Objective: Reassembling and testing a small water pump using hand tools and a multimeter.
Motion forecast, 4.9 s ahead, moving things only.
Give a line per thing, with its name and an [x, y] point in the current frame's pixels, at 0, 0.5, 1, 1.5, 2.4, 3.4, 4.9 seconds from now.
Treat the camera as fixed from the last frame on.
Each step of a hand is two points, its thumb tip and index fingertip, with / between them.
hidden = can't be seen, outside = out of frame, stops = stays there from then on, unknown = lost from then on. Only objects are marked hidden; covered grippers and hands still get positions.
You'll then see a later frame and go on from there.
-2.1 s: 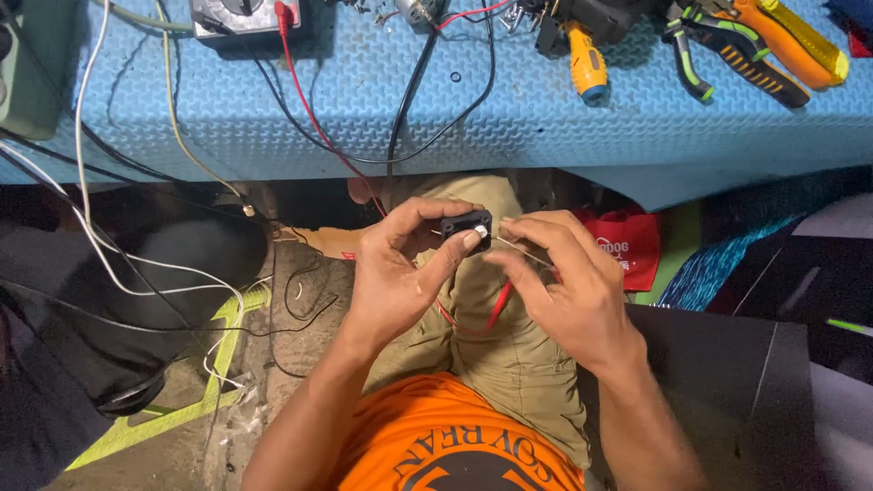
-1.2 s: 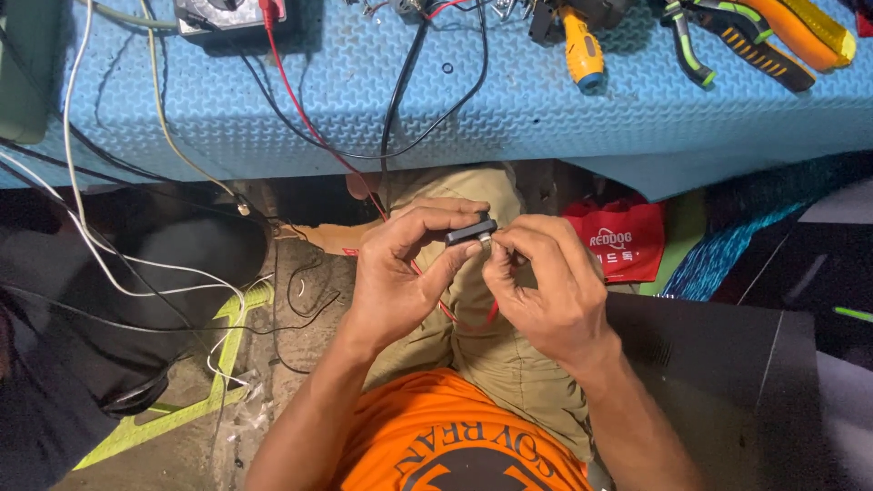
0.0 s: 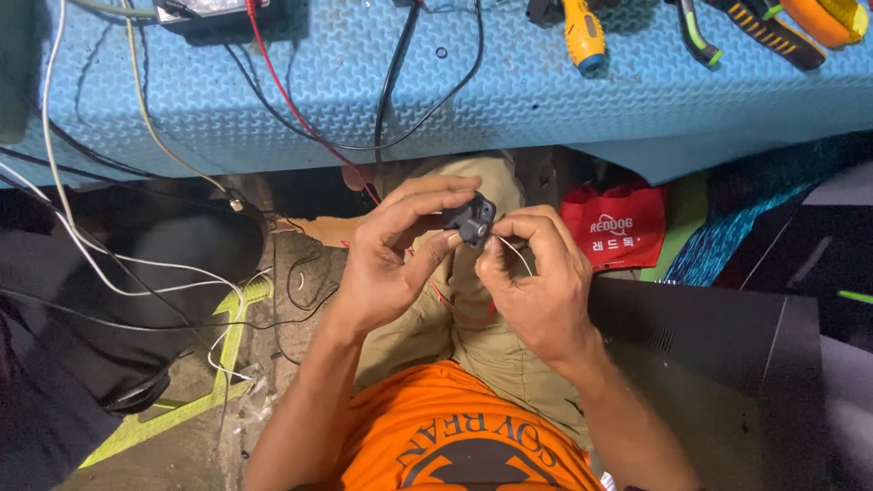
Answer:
thin bent wire strip: [516, 254] [513, 263] [520, 263] [527, 262] [522, 267] [509, 280] [515, 270]
left hand: [465, 233]/[468, 197] [474, 252]/[468, 218] [465, 241]/[465, 194] [469, 250]/[466, 202] [472, 251]/[459, 221] [470, 257]/[463, 237] [477, 250]/[457, 238]
right hand: [496, 235]/[498, 231] [495, 242]/[502, 233] [494, 237]/[503, 233] [505, 238]/[510, 237] [501, 252]/[510, 243] stops

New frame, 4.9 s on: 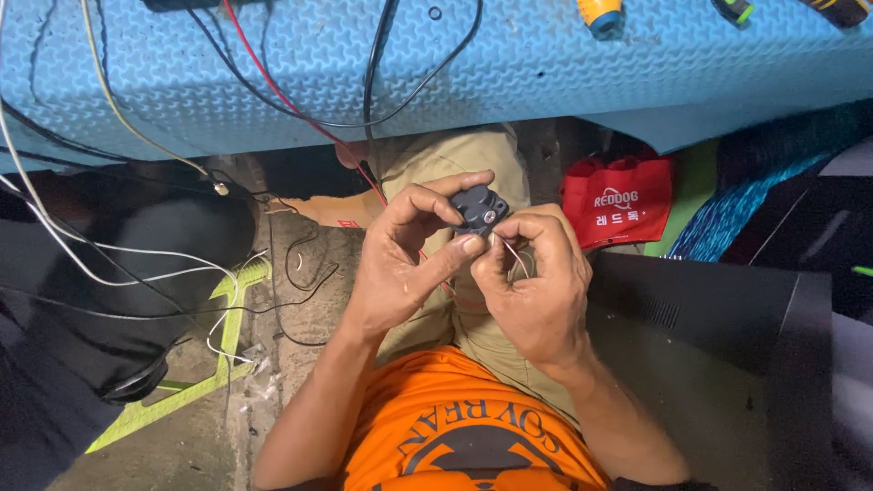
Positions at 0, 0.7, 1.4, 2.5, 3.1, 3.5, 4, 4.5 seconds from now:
black plastic pump housing with white valve: [479, 210] [475, 214] [489, 220] [476, 227] [479, 230] [479, 221] [475, 222] [470, 230]
thin bent wire strip: [517, 259] [516, 264] [540, 256] [521, 264] [521, 258] [519, 253] hidden hidden
left hand: [475, 240]/[453, 227] [471, 244]/[451, 198] [481, 258]/[465, 224] [468, 245]/[449, 239] [474, 253]/[486, 209] [474, 259]/[478, 208] [472, 254]/[473, 200] [470, 257]/[442, 230]
right hand: [499, 240]/[505, 234] [501, 237]/[505, 236] [521, 230]/[530, 232] [501, 243]/[506, 242] [506, 242]/[506, 239] [496, 237]/[504, 238] [498, 239]/[508, 239] [501, 237]/[511, 235]

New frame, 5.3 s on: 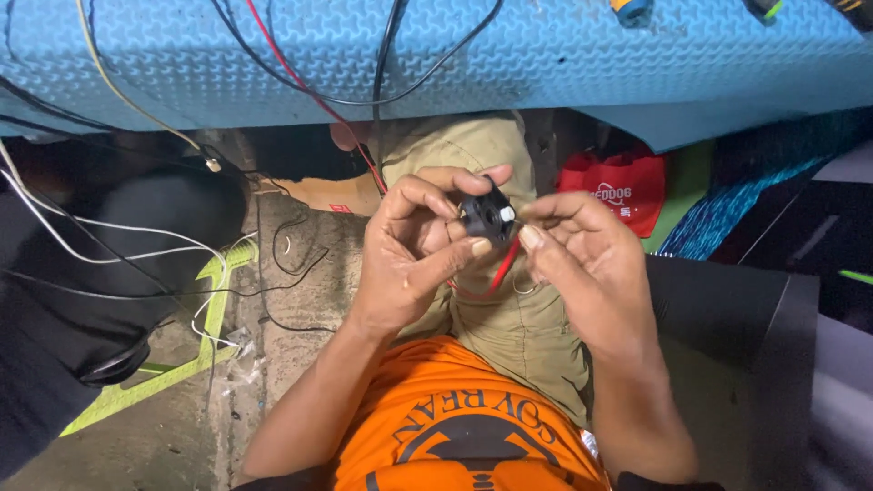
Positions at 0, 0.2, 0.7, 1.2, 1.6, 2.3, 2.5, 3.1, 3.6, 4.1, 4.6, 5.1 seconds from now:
black plastic pump housing with white valve: [488, 215] [486, 213] [486, 219] [486, 216] [499, 213] [495, 206] [497, 211] [492, 213] [496, 225] [477, 213] [480, 214] [469, 204]
thin bent wire strip: [532, 284] [551, 236] [549, 258] [556, 252] [556, 244] [545, 246] [542, 251] [531, 254] [526, 251] [522, 248] [507, 231] [514, 246]
left hand: [483, 246]/[448, 222] [480, 247]/[444, 217] [481, 251]/[447, 228] [482, 244]/[461, 243] [494, 249]/[488, 189] [492, 228]/[475, 207] [493, 234]/[475, 218] [470, 228]/[464, 222] [481, 246]/[483, 231] [480, 213]/[470, 183] [480, 218]/[480, 181] [477, 218]/[473, 162]
right hand: [528, 235]/[527, 215] [527, 227]/[549, 208] [521, 219]/[526, 219] [520, 221]/[521, 218] [536, 221]/[533, 221] [528, 228]/[527, 227] [523, 228]/[526, 227] [514, 233]/[516, 233] [507, 247]/[497, 244] [496, 233]/[516, 218] [513, 230]/[509, 226] [500, 245]/[513, 231]

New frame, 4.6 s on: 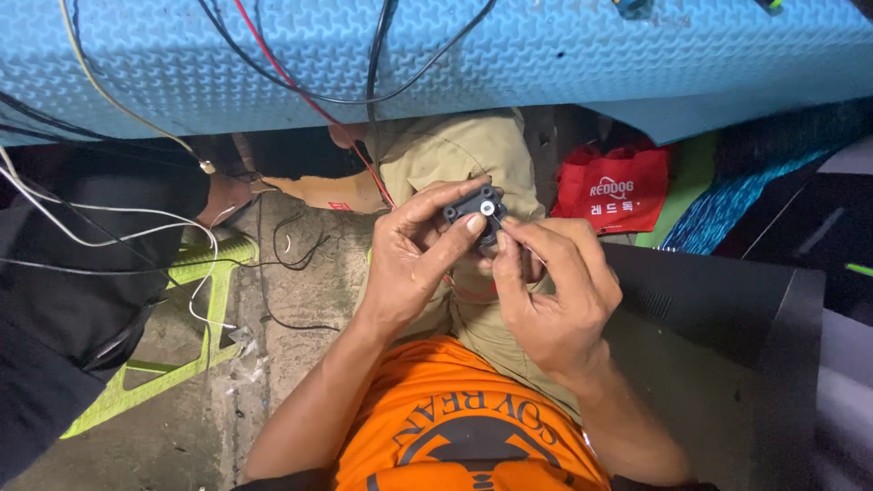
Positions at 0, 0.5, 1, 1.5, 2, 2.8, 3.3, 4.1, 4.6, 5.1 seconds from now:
black plastic pump housing with white valve: [476, 214] [465, 205] [446, 197] [440, 196] [428, 202] [446, 203] [460, 215] [463, 220] [468, 220] [477, 210]
thin bent wire strip: [503, 232] [510, 247] [492, 248] [474, 267] [441, 280] [465, 221] hidden hidden hidden hidden
green and black cutting pliers: [768, 4] [768, 4] [768, 4] [768, 4] outside [552, 250] [539, 244] [537, 242] [544, 237] [543, 232]
left hand: [476, 218]/[475, 180] [473, 219]/[468, 161] [457, 212]/[448, 144] [442, 213]/[444, 131] [440, 233]/[444, 128] [463, 230]/[457, 121] [477, 245]/[452, 132] [475, 248]/[456, 124] [481, 244]/[462, 129] [489, 238]/[477, 129]
right hand: [509, 231]/[505, 227] [496, 246]/[509, 232] [483, 359]/[502, 348] outside outside [530, 259]/[518, 220] [521, 257]/[511, 212] [524, 252]/[515, 217] [529, 248]/[525, 215] [529, 237]/[519, 215]

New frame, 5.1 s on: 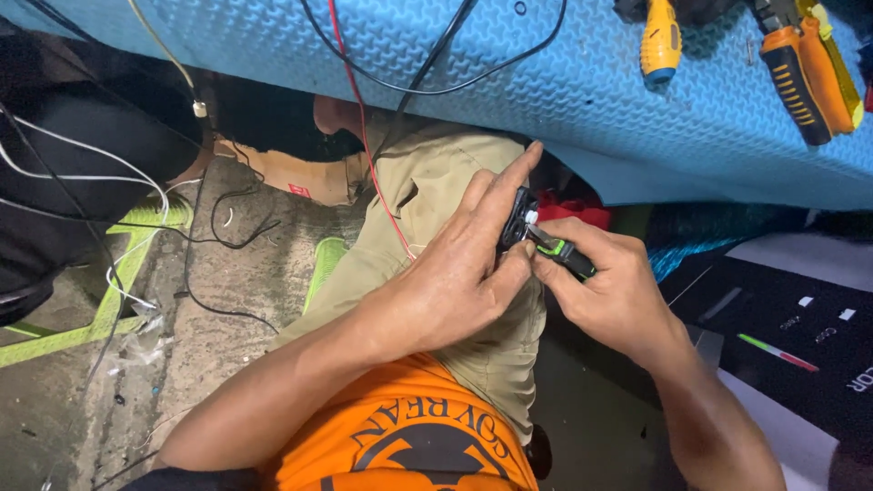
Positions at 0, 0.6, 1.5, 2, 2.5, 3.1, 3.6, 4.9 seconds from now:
black plastic pump housing with white valve: [518, 220] [514, 220] [519, 227] [521, 227] [513, 223] [503, 207] [498, 181] [502, 210]
thin bent wire strip: hidden [523, 236] hidden hidden [523, 240] [560, 247] [593, 254] [824, 3]
green and black cutting pliers: [563, 252] [558, 248] [564, 255] [562, 255] [558, 258] [543, 282] [597, 300] [740, 58]
left hand: [524, 246]/[535, 147] [516, 250]/[531, 150] [524, 254]/[540, 159] [522, 253]/[542, 162] [521, 252]/[534, 160] [517, 232]/[515, 142] [518, 206]/[500, 116] [506, 217]/[519, 170]
right hand: [537, 256]/[533, 234] [563, 245]/[542, 223] [530, 261]/[531, 244] [536, 256]/[536, 246] [537, 268]/[530, 230] [473, 290]/[514, 254] [531, 297]/[565, 268] [698, 37]/[748, 23]

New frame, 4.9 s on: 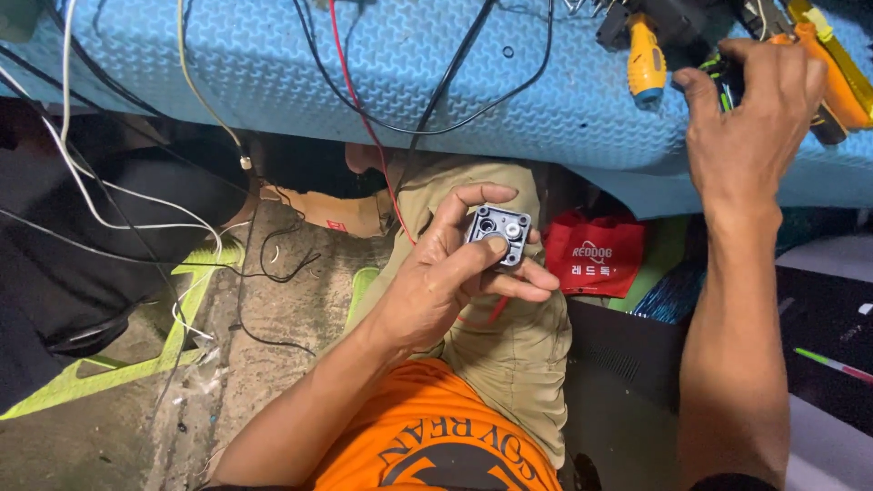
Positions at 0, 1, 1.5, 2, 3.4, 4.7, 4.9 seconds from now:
black plastic pump housing with white valve: [498, 236] [513, 233] [519, 245] [519, 246] [475, 217] [483, 229] [481, 229]
green and black cutting pliers: [723, 78] [715, 95] stops
small black O-ring: [507, 52] [507, 52] [507, 52] [507, 52] hidden [502, 229] [499, 233]
left hand: [501, 242]/[511, 200] [514, 257]/[505, 165] [532, 281]/[525, 207] [534, 280]/[524, 206] [477, 252]/[474, 171] [494, 273]/[480, 199] [488, 268]/[479, 201]
right hand: [679, 63]/[726, 46] [562, 229]/[560, 220] [546, 244]/[535, 230] [545, 243]/[537, 232] [502, 57]/[503, 47] [513, 227]/[510, 224] [508, 238]/[507, 226]

